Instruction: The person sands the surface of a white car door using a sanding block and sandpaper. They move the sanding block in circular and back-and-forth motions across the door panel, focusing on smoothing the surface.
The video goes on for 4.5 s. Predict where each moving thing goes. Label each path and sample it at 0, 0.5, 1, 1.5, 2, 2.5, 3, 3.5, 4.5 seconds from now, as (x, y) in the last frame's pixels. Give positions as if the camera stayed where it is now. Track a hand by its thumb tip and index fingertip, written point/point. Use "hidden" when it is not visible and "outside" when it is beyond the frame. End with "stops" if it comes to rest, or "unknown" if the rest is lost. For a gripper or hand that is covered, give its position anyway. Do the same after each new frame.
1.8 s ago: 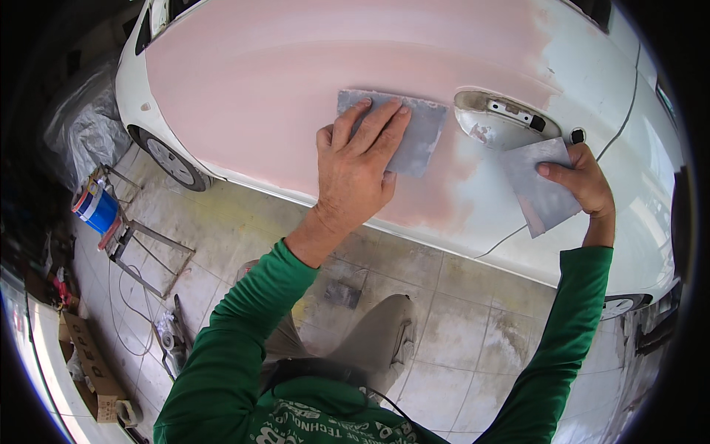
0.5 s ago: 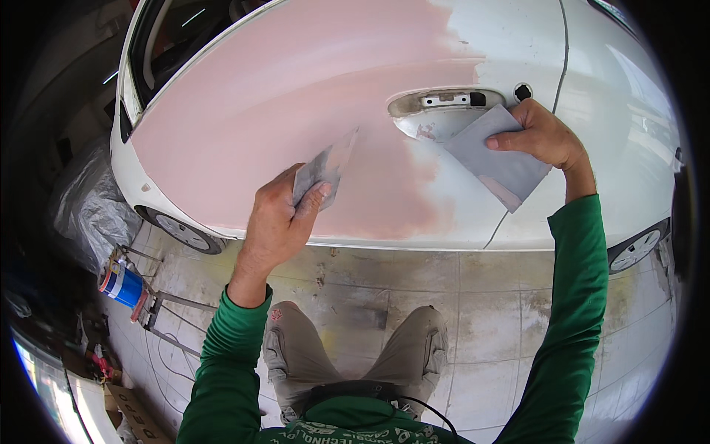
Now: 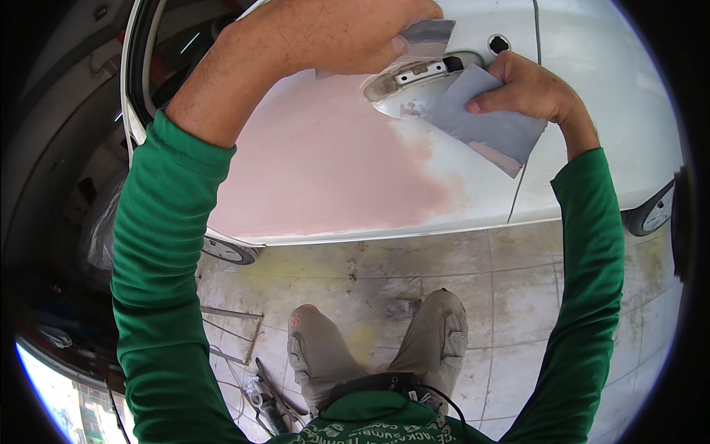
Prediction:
gray metal putty spreader: (399, 44) (369, 58) (327, 86) (363, 171) (305, 258) (322, 278) (339, 296) (361, 291) (366, 235)
gray metal putty spreader with pink smear: (488, 119) (488, 120) (488, 119) (492, 119) (414, 260) (387, 255) (412, 268) (402, 298) (504, 118)
left hand: (390, 41)/(412, 26) (371, 41)/(387, 39) (332, 68)/(352, 61) (353, 162)/(349, 136) (311, 263)/(304, 254) (318, 294)/(328, 273) (342, 318)/(346, 293) (359, 308)/(363, 285) (377, 232)/(370, 228)
right hand: (476, 110)/(485, 102) (476, 111)/(485, 104) (475, 104)/(487, 97) (476, 102)/(488, 97) (423, 235)/(411, 232) (396, 243)/(390, 240) (417, 259)/(412, 258) (408, 284)/(408, 285) (502, 115)/(499, 98)

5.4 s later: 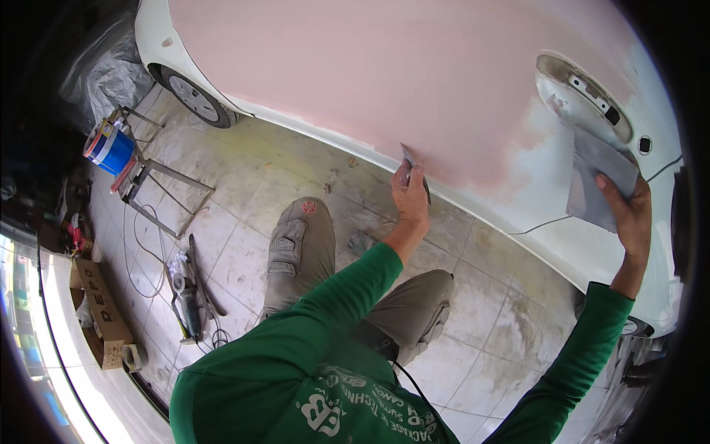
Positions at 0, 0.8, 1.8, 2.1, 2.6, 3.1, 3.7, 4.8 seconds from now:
gray metal putty spreader: (413, 169) (347, 157) (485, 204) (384, 182) (437, 169) (487, 231) (430, 187) (380, 204)
gray metal putty spreader with pink smear: (601, 180) (601, 176) (600, 176) (605, 184) (601, 182) (603, 182) (590, 187) (455, 287)
left hand: (417, 166)/(410, 160) (346, 151)/(350, 149) (507, 215)/(484, 200) (389, 183)/(389, 177) (454, 173)/(427, 159) (486, 242)/(479, 214) (433, 197)/(420, 175) (384, 219)/(388, 197)
right hand: (600, 175)/(601, 161) (602, 172)/(604, 159) (603, 173)/(604, 164) (606, 178)/(607, 163) (600, 176)/(603, 160) (601, 172)/(602, 161) (593, 183)/(591, 179) (482, 280)/(469, 265)

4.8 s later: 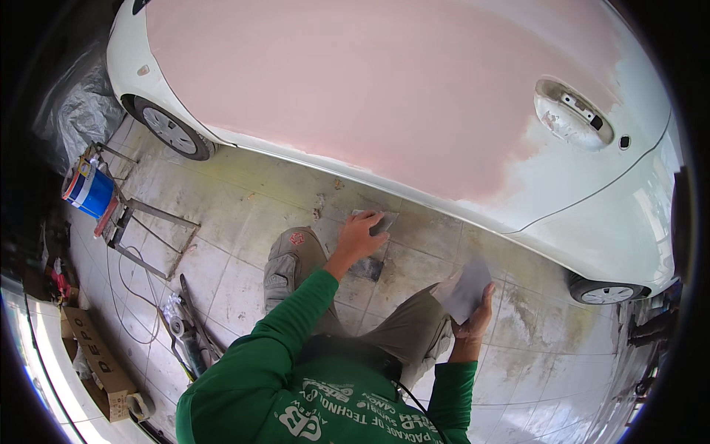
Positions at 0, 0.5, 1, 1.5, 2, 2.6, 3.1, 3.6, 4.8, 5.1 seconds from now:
gray metal putty spreader: (377, 222) (468, 229) (473, 194) (368, 242) (244, 200) (176, 167) (137, 78) (124, 33) (184, 121) (220, 150)
gray metal putty spreader with pink smear: (464, 290) (491, 289) (521, 315) (487, 301) (419, 249) (357, 197) (283, 197) (306, 200) (300, 213) (296, 214)
left hand: (384, 236)/(383, 214) (473, 261)/(480, 239) (466, 221)/(472, 208) (378, 249)/(366, 236) (217, 223)/(244, 185) (176, 172)/(174, 171) (132, 79)/(126, 69) (119, 28)/(124, 17) (181, 121)/(182, 113) (216, 157)/(214, 152)
right hand: (488, 278)/(473, 267) (506, 291)/(500, 277) (531, 318)/(526, 300) (508, 299)/(497, 282) (437, 241)/(422, 230) (371, 180)/(359, 173) (292, 182)/(293, 178) (315, 186)/(323, 178) (309, 200)/(315, 193) (306, 201)/(312, 194)

